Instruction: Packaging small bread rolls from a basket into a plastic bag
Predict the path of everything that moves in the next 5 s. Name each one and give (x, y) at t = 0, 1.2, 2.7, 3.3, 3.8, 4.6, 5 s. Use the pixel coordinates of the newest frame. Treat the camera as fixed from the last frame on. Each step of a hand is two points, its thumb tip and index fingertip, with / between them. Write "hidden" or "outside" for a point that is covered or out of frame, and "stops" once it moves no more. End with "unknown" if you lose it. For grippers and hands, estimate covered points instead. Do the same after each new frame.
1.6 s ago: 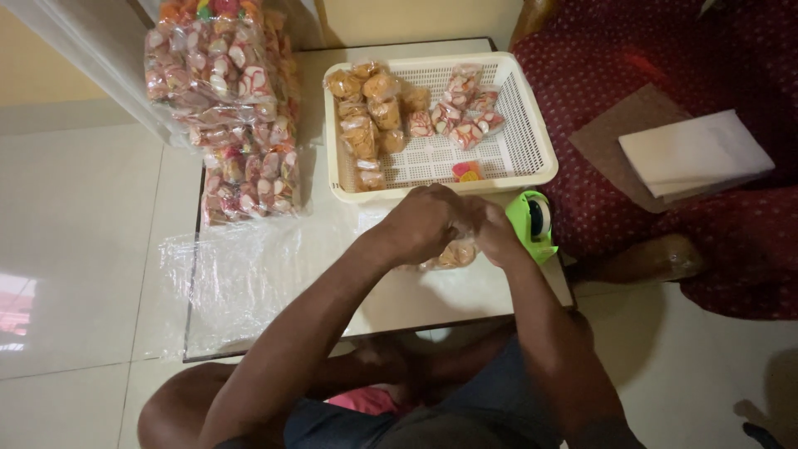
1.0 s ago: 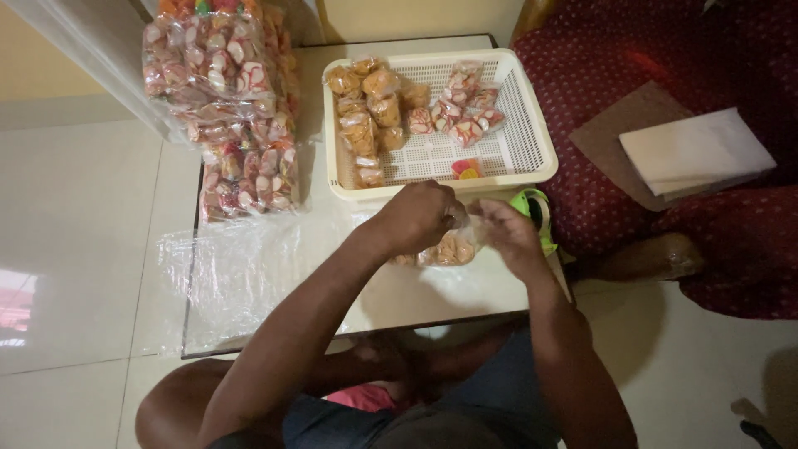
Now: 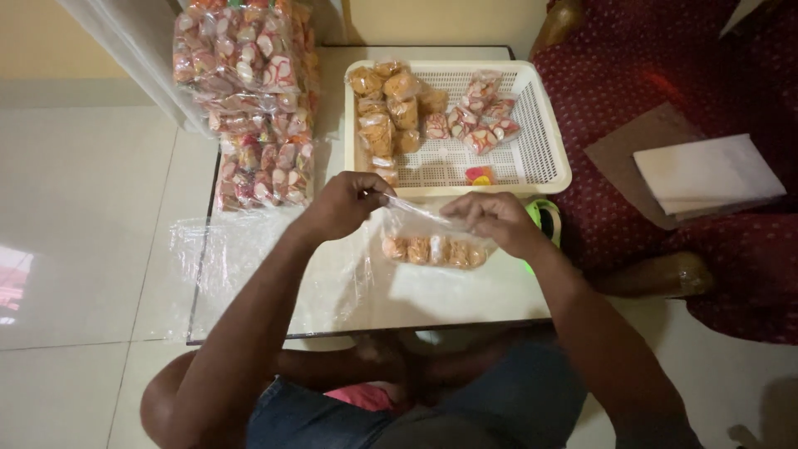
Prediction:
clear plastic bag of bread rolls: (433, 242) (440, 254) stops
left hand: (382, 203)/(391, 202) (420, 227)/(423, 220) (408, 228)/(411, 223) (398, 247)/(413, 231) (400, 231)/(413, 223) (408, 245)/(413, 224) (411, 237)/(426, 228)
right hand: (470, 227)/(467, 232) (468, 237)/(462, 240) (485, 231)/(485, 223) (499, 247)/(477, 235) (487, 245)/(476, 235) (495, 235)/(481, 232) (491, 234)/(480, 227)

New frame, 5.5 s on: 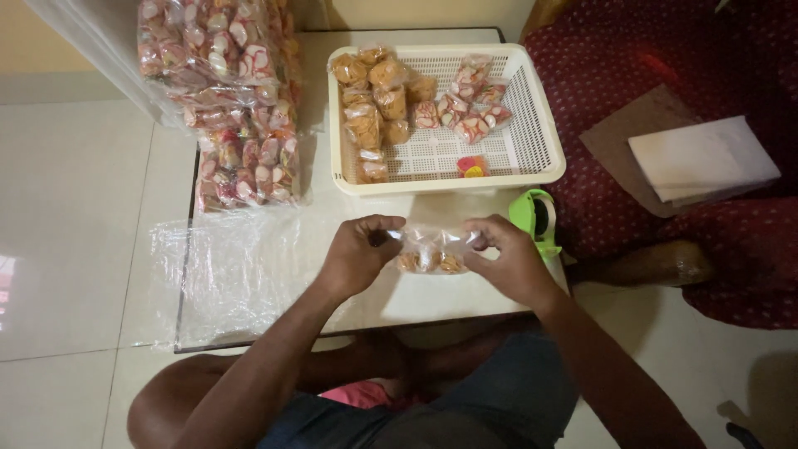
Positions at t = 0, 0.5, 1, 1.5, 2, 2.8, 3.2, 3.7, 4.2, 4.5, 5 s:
clear plastic bag of bread rolls: (434, 253) (437, 256) (437, 250) (431, 267) (433, 280) (429, 249) (426, 248) (430, 239) stops
left hand: (397, 245)/(404, 227) (396, 250)/(400, 236) (398, 238)/(399, 241) (400, 273)/(398, 287) (402, 261)/(402, 266) (407, 238)/(405, 237) (415, 229)/(411, 222) (423, 247)/(418, 227) (431, 260)/(418, 222) (441, 261)/(419, 225) (441, 266)/(421, 226)
right hand: (464, 257)/(464, 228) (471, 240)/(466, 241) (475, 232)/(466, 233) (474, 287)/(473, 296) (467, 271)/(464, 279) (456, 267)/(455, 269) (439, 274)/(441, 274) (435, 273)/(434, 272) (437, 273)/(431, 273) (436, 274)/(431, 274) (436, 287)/(436, 291)

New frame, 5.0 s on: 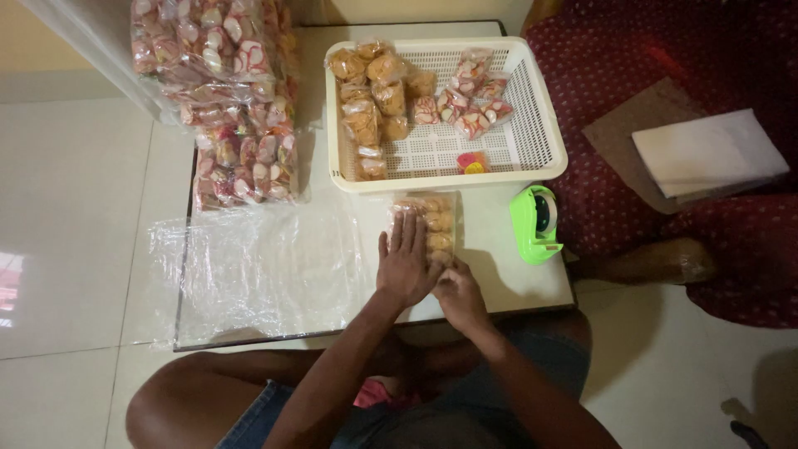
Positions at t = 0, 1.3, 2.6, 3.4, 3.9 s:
right hand: (435, 284)/(436, 289) (414, 213)/(440, 201) (537, 254)/(538, 248) (546, 240)/(546, 243) (547, 238)/(549, 239)

